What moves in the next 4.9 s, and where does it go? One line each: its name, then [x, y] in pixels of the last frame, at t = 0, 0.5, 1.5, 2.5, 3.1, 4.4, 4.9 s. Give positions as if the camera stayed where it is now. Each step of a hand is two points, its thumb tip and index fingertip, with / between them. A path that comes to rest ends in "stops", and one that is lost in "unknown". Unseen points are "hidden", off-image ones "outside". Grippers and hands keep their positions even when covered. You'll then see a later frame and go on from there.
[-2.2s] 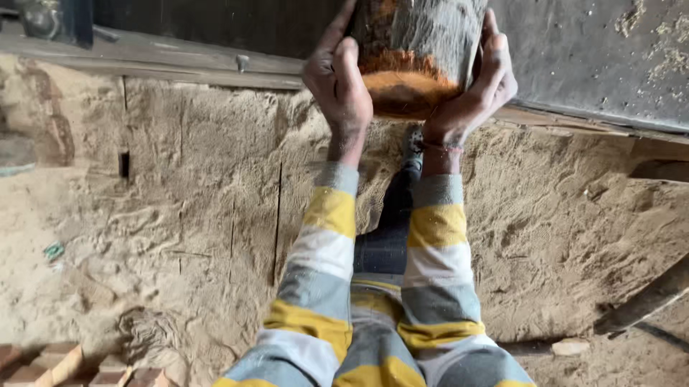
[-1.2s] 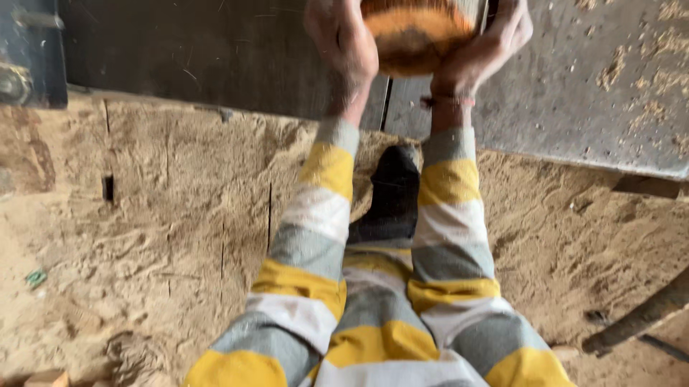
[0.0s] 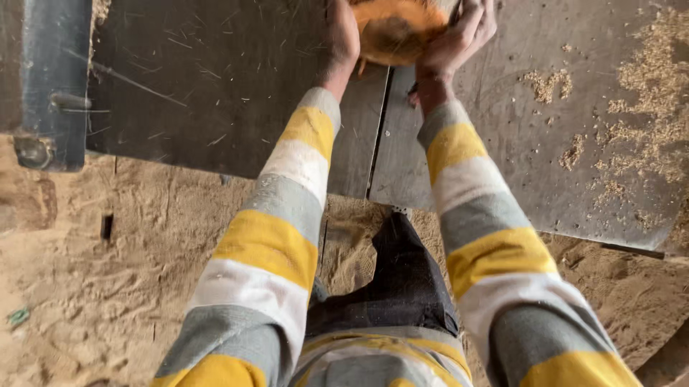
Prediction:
thick log with orange cut end: [396, 26] [398, 4] hidden hidden hidden hidden hidden
long thin curved branch: [668, 361] [668, 361] outside [487, 336] [409, 378] outside outside
right hand: outside outside [617, 265]/[665, 266] [445, 281]/[451, 271] [390, 348]/[398, 338] [240, 342]/[242, 334] [243, 312]/[245, 303]

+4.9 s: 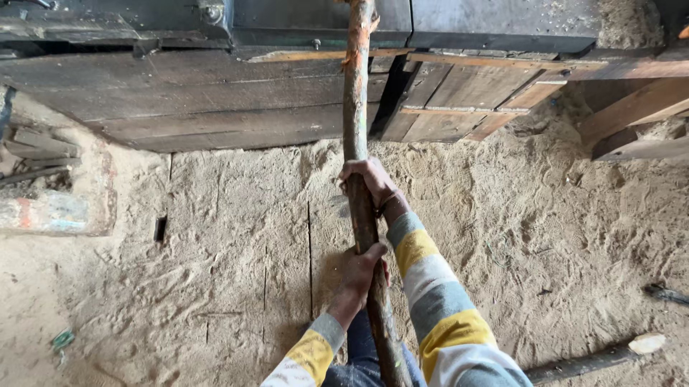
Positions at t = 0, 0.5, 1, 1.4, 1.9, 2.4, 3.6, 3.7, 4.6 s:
long thin curved branch: [360, 193] [377, 142] [471, 122] [427, 176] [451, 171] [459, 110] [406, 5] [406, 2] outside
left hand: [384, 246]/[385, 253] [392, 143]/[399, 150] [430, 87]/[468, 97] [459, 198]/[461, 218] [483, 230]/[486, 257] [486, 195]/[473, 194] [364, 96]/[351, 105] [360, 98]/[344, 105] [363, 76]/[343, 59]
right hand: [346, 172]/[345, 170] [386, 84]/[362, 102] [519, 149]/[455, 153] [450, 321]/[452, 287] [473, 343]/[490, 286] [473, 246]/[487, 205] [368, 58]/[401, 50] [360, 59]/[399, 50] [360, 48]/[393, 47]

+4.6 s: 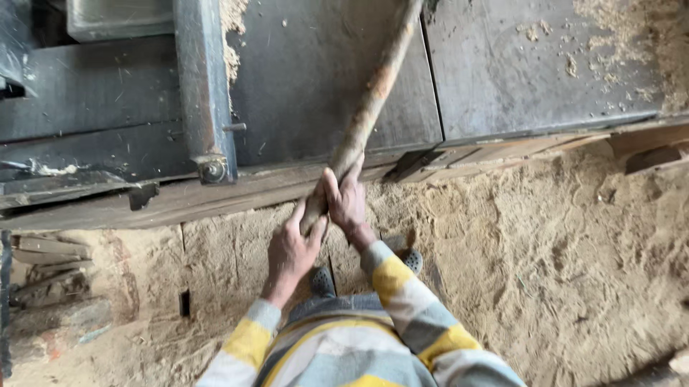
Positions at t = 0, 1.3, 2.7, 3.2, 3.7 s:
long thin curved branch: [371, 105] [424, 50] hidden hidden hidden
left hand: [325, 217]/[306, 192] [501, 143]/[441, 114] [524, 165]/[519, 127] [596, 166]/[552, 162] [434, 271]/[423, 255]
right hand: [326, 171]/[365, 153] [455, 110]/[460, 78] outside [607, 115]/[603, 118] [419, 220]/[467, 210]

